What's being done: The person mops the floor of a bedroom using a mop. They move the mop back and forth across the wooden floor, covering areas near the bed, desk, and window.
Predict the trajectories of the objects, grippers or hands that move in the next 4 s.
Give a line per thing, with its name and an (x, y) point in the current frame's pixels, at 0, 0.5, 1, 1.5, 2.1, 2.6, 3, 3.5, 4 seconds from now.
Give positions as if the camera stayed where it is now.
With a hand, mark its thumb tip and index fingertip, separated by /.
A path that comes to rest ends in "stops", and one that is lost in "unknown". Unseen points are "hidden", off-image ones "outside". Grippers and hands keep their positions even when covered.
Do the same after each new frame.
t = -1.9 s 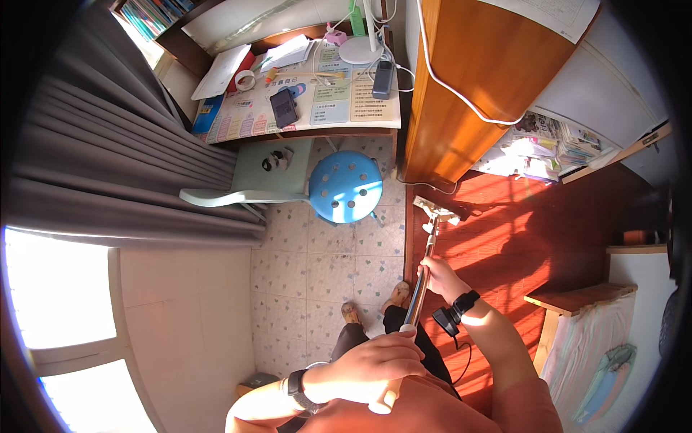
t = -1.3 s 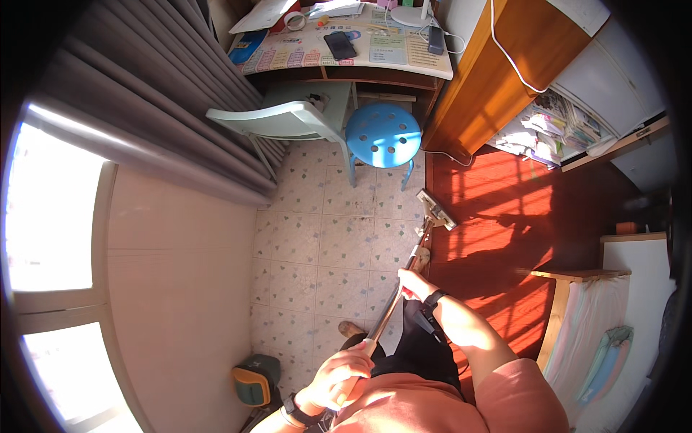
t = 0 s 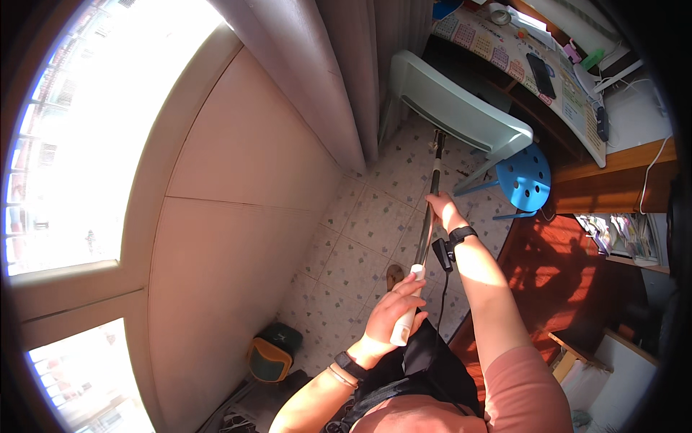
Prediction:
sponge mop with metal handle: (432, 197) (359, 273) (270, 407) (296, 367) (308, 344) outside outside (394, 358) (336, 402)
left hand: (425, 314)/(424, 304) (321, 402)/(314, 398) outside outside outside outside outside outside outside
right hand: (426, 194)/(428, 199) (360, 271)/(364, 281) (275, 401)/(283, 409) (308, 339)/(309, 348) (319, 325)/(323, 326) (289, 432)/outside (292, 430)/outside (395, 328)/(396, 340) (333, 386)/(336, 392)

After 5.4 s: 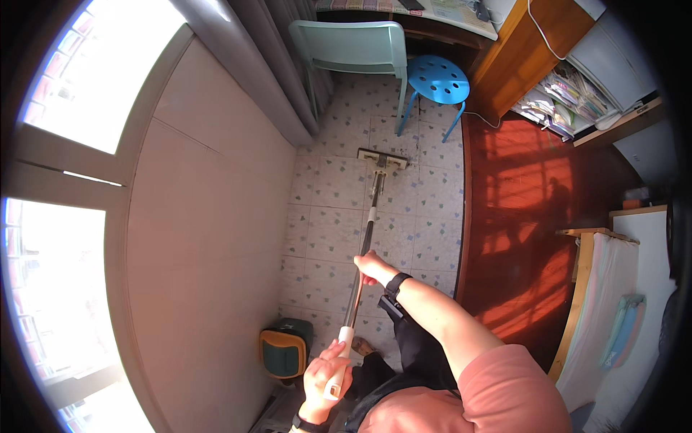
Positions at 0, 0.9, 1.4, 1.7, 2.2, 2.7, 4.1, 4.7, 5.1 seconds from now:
sponge mop with metal handle: (364, 249) (387, 335) (478, 210) (453, 249) (327, 339) (410, 359) (456, 245) (516, 363) (515, 395)
left hand: (349, 368)/(347, 362) outside (456, 312)/(462, 303) (403, 355)/(412, 350) outside/(224, 425) outside (418, 182)/(421, 175) (548, 345)/(553, 349) (548, 390)/(550, 394)
right hand: (355, 260)/(361, 269) (347, 327)/(350, 334) (453, 221)/(456, 225) (426, 256)/(429, 263) (299, 329)/(298, 340) (373, 329)/(371, 336) (405, 209)/(400, 213) (490, 331)/(485, 330) (494, 383)/(491, 383)

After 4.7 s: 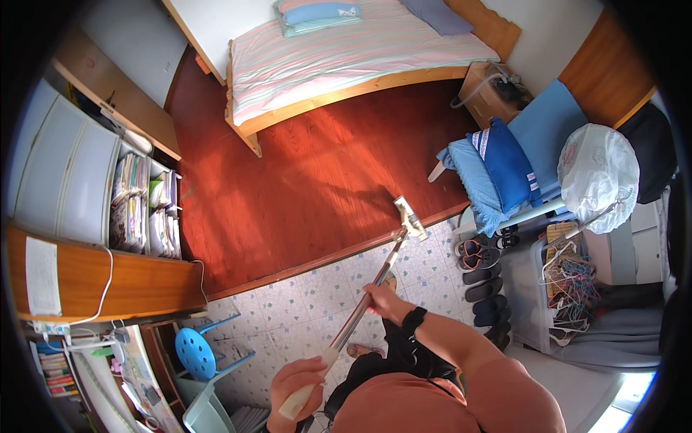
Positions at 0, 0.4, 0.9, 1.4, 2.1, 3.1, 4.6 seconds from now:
sponge mop with metal handle: (377, 280) (423, 205) (299, 234) (259, 205) (379, 92) (266, 210) (273, 185)
left hand: (321, 383)/(322, 378) (394, 219)/(399, 211) (218, 300)/(217, 293) (176, 260)/(176, 256) (353, 86)/(351, 79) (243, 284)/(239, 286) (286, 249)/(284, 244)
right hand: (363, 287)/(365, 294) (423, 206)/(423, 212) (289, 255)/(292, 264) (258, 230)/(259, 235) (391, 107)/(392, 108) (267, 249)/(278, 254) (284, 207)/(288, 210)

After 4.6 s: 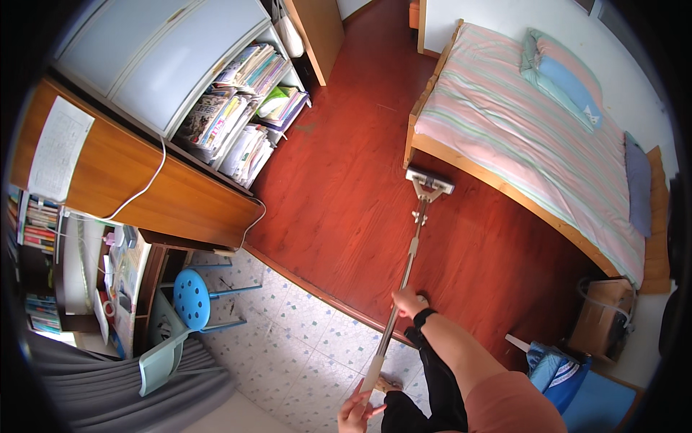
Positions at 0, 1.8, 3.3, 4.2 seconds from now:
sponge mop with metal handle: (404, 279) (383, 331) (387, 366) (489, 247)
left hand: (361, 404)/(362, 390) outside outside (451, 330)/(446, 321)
right hand: (391, 292)/(392, 299) (358, 364)/(362, 368) (341, 406)/(340, 414) (468, 265)/(464, 269)

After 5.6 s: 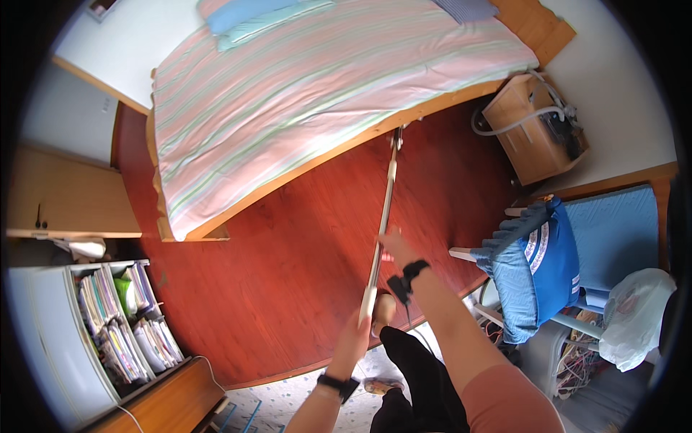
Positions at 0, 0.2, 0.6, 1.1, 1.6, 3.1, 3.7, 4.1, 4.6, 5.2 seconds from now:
sponge mop with metal handle: (387, 206) (409, 184) (378, 299) (353, 353) (427, 203) (360, 301) (328, 314) (261, 423) (325, 431) (448, 373)
left hand: (365, 323)/(366, 315) (388, 274)/(387, 270) (316, 408)/(316, 408) outside (393, 315)/(391, 294) (300, 408)/(304, 404) (268, 427)/(266, 410) outside outside outside
right hand: (376, 237)/(383, 232) (401, 208)/(407, 198) (342, 342)/(346, 351) (312, 398)/(314, 397) (402, 229)/(403, 230) (335, 324)/(345, 325) (320, 319)/(330, 323) (248, 432)/outside (298, 426)/(294, 429) (425, 361)/(418, 364)

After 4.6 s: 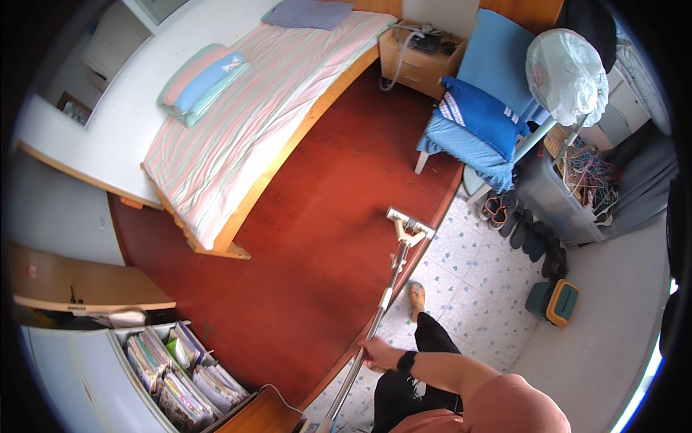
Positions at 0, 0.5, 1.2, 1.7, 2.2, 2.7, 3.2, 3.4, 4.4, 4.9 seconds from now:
sponge mop with metal handle: (377, 317) (443, 205) (433, 231) (358, 351) (362, 356) (359, 364) outside outside outside outside
left hand: outside (417, 311)/(407, 295) (406, 335)/(399, 323) outside outside/(339, 429) outside outside outside outside outside
right hand: (358, 344)/(355, 350) (429, 223)/(427, 231) (421, 274)/(422, 271) (336, 381)/(341, 386) (368, 340)/(368, 344) (367, 309)/(371, 313) outside outside outside (258, 431)/(260, 431)

